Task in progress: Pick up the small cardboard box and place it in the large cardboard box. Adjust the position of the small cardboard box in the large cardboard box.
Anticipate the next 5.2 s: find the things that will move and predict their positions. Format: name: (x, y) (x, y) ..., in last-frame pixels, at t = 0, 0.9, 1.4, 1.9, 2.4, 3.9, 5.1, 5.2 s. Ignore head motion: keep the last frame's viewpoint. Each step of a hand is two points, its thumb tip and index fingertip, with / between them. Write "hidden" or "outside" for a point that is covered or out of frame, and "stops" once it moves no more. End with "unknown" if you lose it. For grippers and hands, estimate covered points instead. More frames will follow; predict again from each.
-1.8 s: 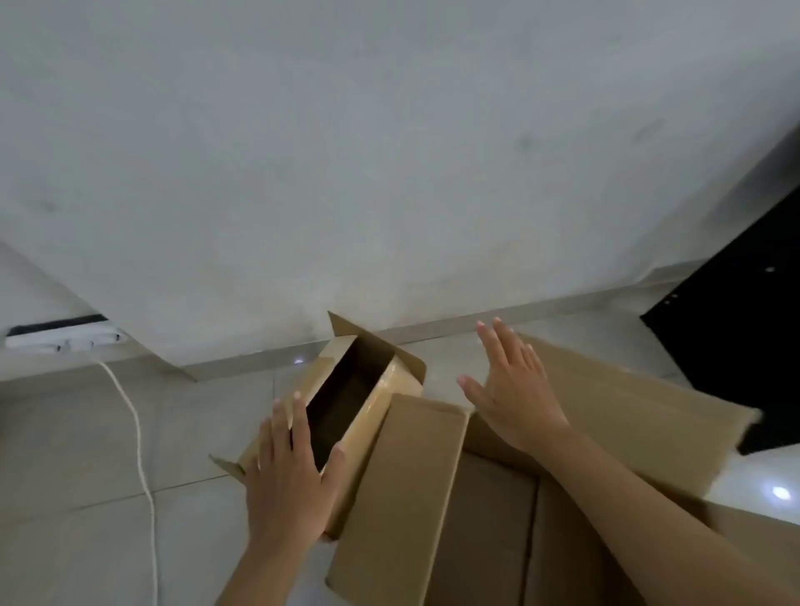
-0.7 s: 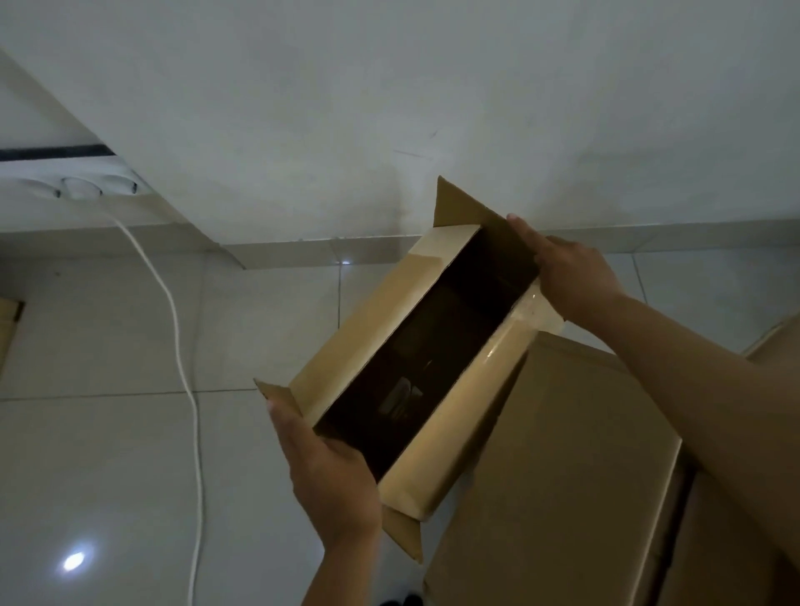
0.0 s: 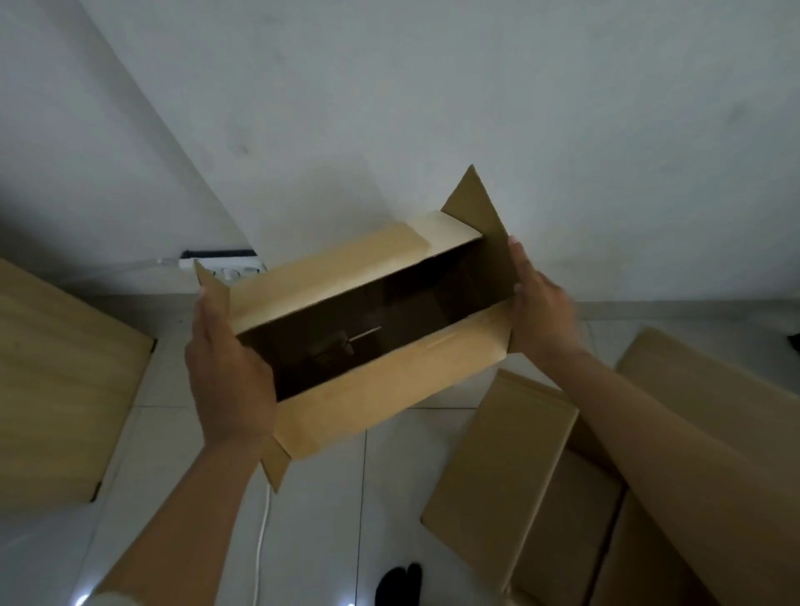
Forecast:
small cardboard box: (369, 331) outside outside (708, 583) (699, 573) (698, 587) (702, 575) (702, 575)
left hand: (234, 342)/(205, 284) (729, 505)/(751, 415) (684, 493)/(706, 440) (613, 478)/(625, 440) (636, 537)/(658, 510) (680, 504)/(703, 464) (583, 554)/(560, 495) (568, 555)/(560, 498)
right hand: (519, 295)/(517, 233) outside outside outside outside outside outside outside

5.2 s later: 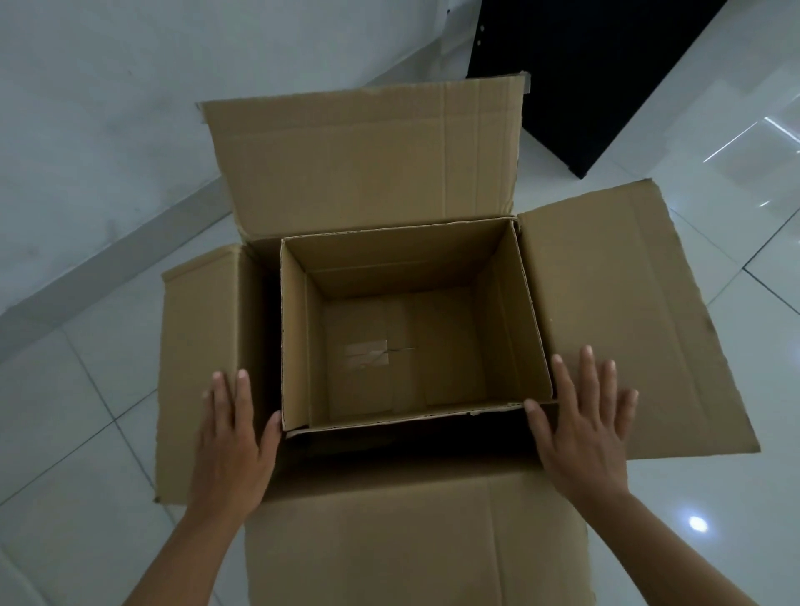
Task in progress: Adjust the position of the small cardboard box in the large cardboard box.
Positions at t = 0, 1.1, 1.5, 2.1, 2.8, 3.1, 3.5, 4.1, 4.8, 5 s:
large cardboard box: (406, 437) (440, 354) (455, 350) (451, 259) (449, 190) (449, 183) (456, 180) (457, 166) (467, 134) (466, 134)
left hand: (279, 413)/(235, 366) (295, 349)/(270, 301) (313, 348)/(286, 304) (327, 257)/(295, 219) (338, 194)/(301, 163) (340, 178)/(304, 148) (339, 181)/(304, 152) (344, 175)/(311, 151) (373, 126)/(337, 111) (344, 71)/(307, 52)
right hand: (525, 399)/(553, 355) (559, 267)/(562, 237) (572, 263)/(578, 230) (557, 160)/(550, 129) (533, 83)/(523, 56) (528, 66)/(521, 42) (573, 83)/(622, 58) (545, 92)/(608, 36) (537, 75)/(571, 31) (532, 54)/(563, 19)

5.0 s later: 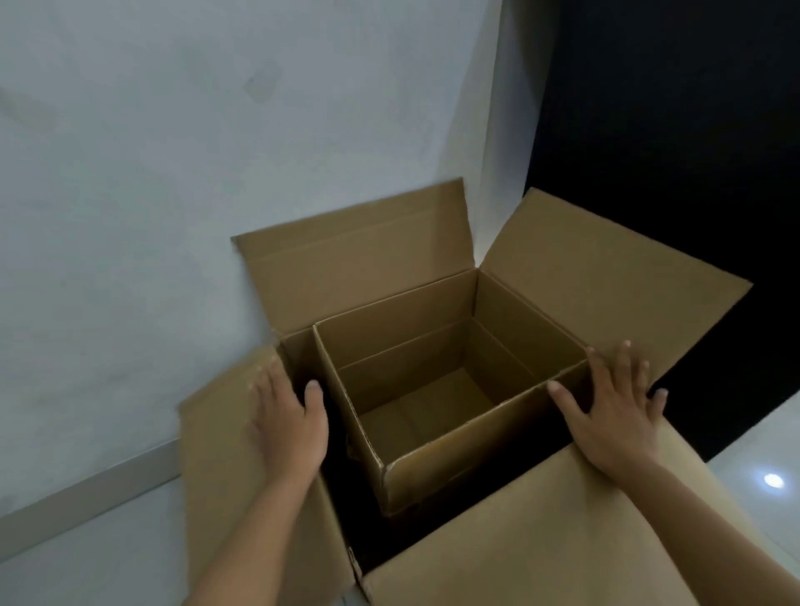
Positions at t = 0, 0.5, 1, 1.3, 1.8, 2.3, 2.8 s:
large cardboard box: (456, 481) (465, 448) (479, 436) (485, 443) (477, 450) (474, 437) (482, 446)
left hand: (307, 379)/(271, 355) (297, 348)/(298, 318) (316, 337)/(283, 312) (331, 395)/(300, 372) (345, 408)/(318, 378) (354, 392)/(325, 364) (375, 398)/(338, 354)
right hand: (552, 382)/(589, 344) (551, 377)/(591, 341) (574, 354)/(596, 330) (568, 375)/(592, 340) (564, 395)/(599, 355) (550, 376)/(586, 343) (574, 384)/(611, 338)

